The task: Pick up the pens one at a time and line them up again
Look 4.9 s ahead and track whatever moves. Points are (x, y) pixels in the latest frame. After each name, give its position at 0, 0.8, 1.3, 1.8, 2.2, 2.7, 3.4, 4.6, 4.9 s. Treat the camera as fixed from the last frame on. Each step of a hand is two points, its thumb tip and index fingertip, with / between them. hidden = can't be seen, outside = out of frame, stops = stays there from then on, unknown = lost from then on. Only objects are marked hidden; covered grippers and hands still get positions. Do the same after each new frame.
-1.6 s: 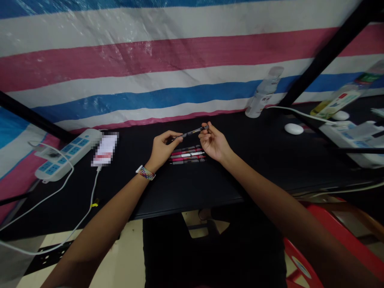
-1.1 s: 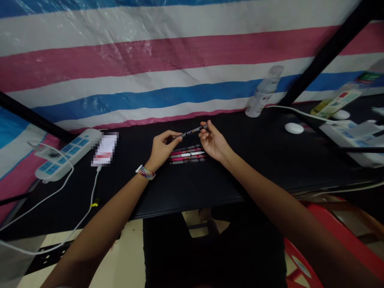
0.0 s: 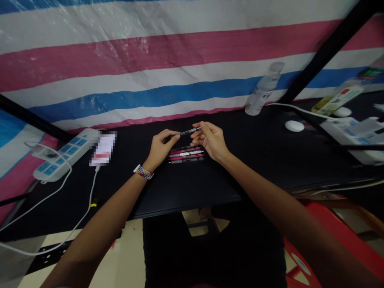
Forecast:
black gel pen: (188, 132) (186, 143) (186, 145) stops
black gel pen with grey grip: (186, 160) (186, 160) (186, 160) (186, 160) (186, 160) (186, 160) (181, 164) (186, 139) (185, 135)
left hand: (179, 135)/(181, 135) (178, 145)/(179, 146) (176, 146)/(179, 146) (177, 144)/(180, 147) (177, 144)/(180, 146) (179, 142)/(180, 145) (177, 139)/(180, 144) (181, 138)/(181, 140) (178, 136)/(178, 139)
right hand: (200, 119)/(193, 126) (194, 141)/(189, 141) (194, 141)/(191, 143) (195, 141)/(192, 144) (196, 142)/(192, 143) (185, 152)/(187, 157) (183, 161)/(184, 164) (190, 134)/(192, 138) (194, 130)/(193, 131)

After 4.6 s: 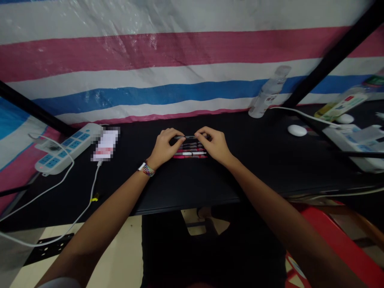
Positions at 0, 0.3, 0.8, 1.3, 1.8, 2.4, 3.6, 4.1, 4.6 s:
black gel pen with grey grip: (190, 138) (189, 134) (188, 134) (191, 131) (191, 130) (200, 125) (202, 125) (191, 129) (191, 131)
left hand: (184, 137)/(184, 139) (181, 134)/(181, 137) (181, 133)/(182, 134) (180, 131)/(182, 137) (179, 129)/(179, 140) (175, 129)/(175, 125) (172, 128)/(173, 125) (178, 132)/(178, 129) (179, 134)/(180, 132)
right hand: (194, 133)/(195, 137) (199, 129)/(197, 131) (198, 129)/(197, 129) (202, 126)/(201, 126) (204, 125)/(204, 125) (216, 121)/(213, 121) (217, 119)/(217, 122) (207, 125)/(206, 126) (203, 127)/(204, 129)

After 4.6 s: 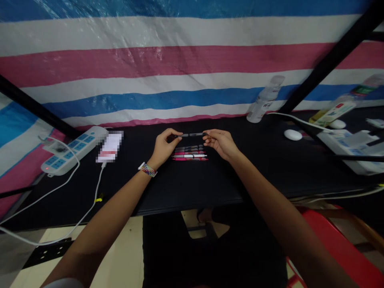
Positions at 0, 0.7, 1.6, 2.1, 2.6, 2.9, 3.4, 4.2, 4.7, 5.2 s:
left hand: (181, 137)/(182, 135) (181, 135)/(181, 127) (182, 136)/(183, 135) stops
right hand: (204, 131)/(204, 132) (202, 132)/(203, 133) (204, 131)/(203, 132) (209, 130)/(203, 126) (210, 128)/(205, 125) (210, 129)/(207, 127) (213, 128)/(206, 125) (211, 125)/(205, 124) stops

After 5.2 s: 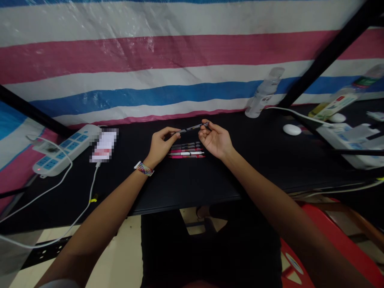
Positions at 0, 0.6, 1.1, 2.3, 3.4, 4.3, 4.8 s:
black gel pen with grey grip: (191, 128) (191, 129) (191, 129) (189, 129) (186, 141) stops
left hand: (181, 134)/(181, 131) (180, 133)/(180, 131) (180, 134)/(181, 132) (179, 133)/(180, 131) (179, 141)/(180, 141) (179, 135)/(183, 137) (176, 133)/(179, 135)
right hand: (207, 122)/(203, 120) (207, 123)/(203, 121) (208, 125)/(203, 122) (207, 124)/(203, 123) (194, 140)/(189, 140) (194, 136)/(188, 132) (192, 136)/(186, 134)

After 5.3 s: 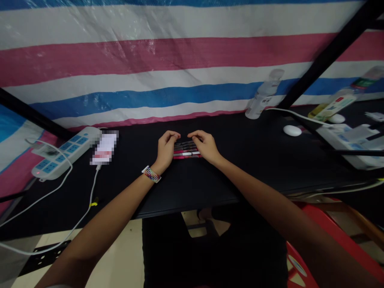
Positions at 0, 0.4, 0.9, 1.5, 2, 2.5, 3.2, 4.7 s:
pink-red gel pen: (187, 157) (187, 157) (187, 157) (187, 157) (180, 158) (182, 162) (187, 139) (185, 133)
left hand: (176, 135)/(180, 137) (176, 135)/(180, 137) (175, 135)/(179, 137) (170, 132)/(176, 135) (172, 131)/(178, 136) (174, 129)/(179, 137) (185, 137)/(183, 138) (182, 134)/(181, 130)
right hand: (193, 137)/(187, 137) (195, 139)/(188, 138) (196, 140)/(189, 138) (185, 151)/(184, 158) (184, 155)/(184, 162) (184, 163)/(187, 162) (190, 140)/(189, 142) (198, 131)/(199, 131)

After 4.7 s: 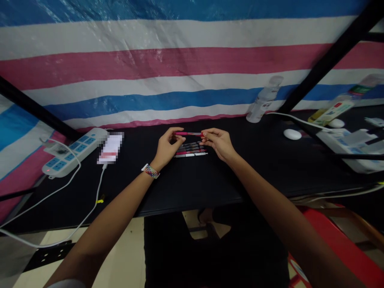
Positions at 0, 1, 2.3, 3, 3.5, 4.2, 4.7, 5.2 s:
pink-red gel pen: (190, 134) (190, 134) (196, 130) (197, 130) (192, 134) stops
left hand: (186, 136)/(184, 132) (183, 133)/(181, 136) (175, 132)/(176, 128) (176, 132)/(176, 128) (182, 134)/(182, 132) (185, 137)/(183, 125) (182, 133)/(184, 132) (183, 137)/(185, 134)
right hand: (201, 132)/(202, 133) (203, 131)/(204, 131) (214, 125)/(215, 129) (214, 126)/(215, 128) (202, 129)/(203, 133) stops

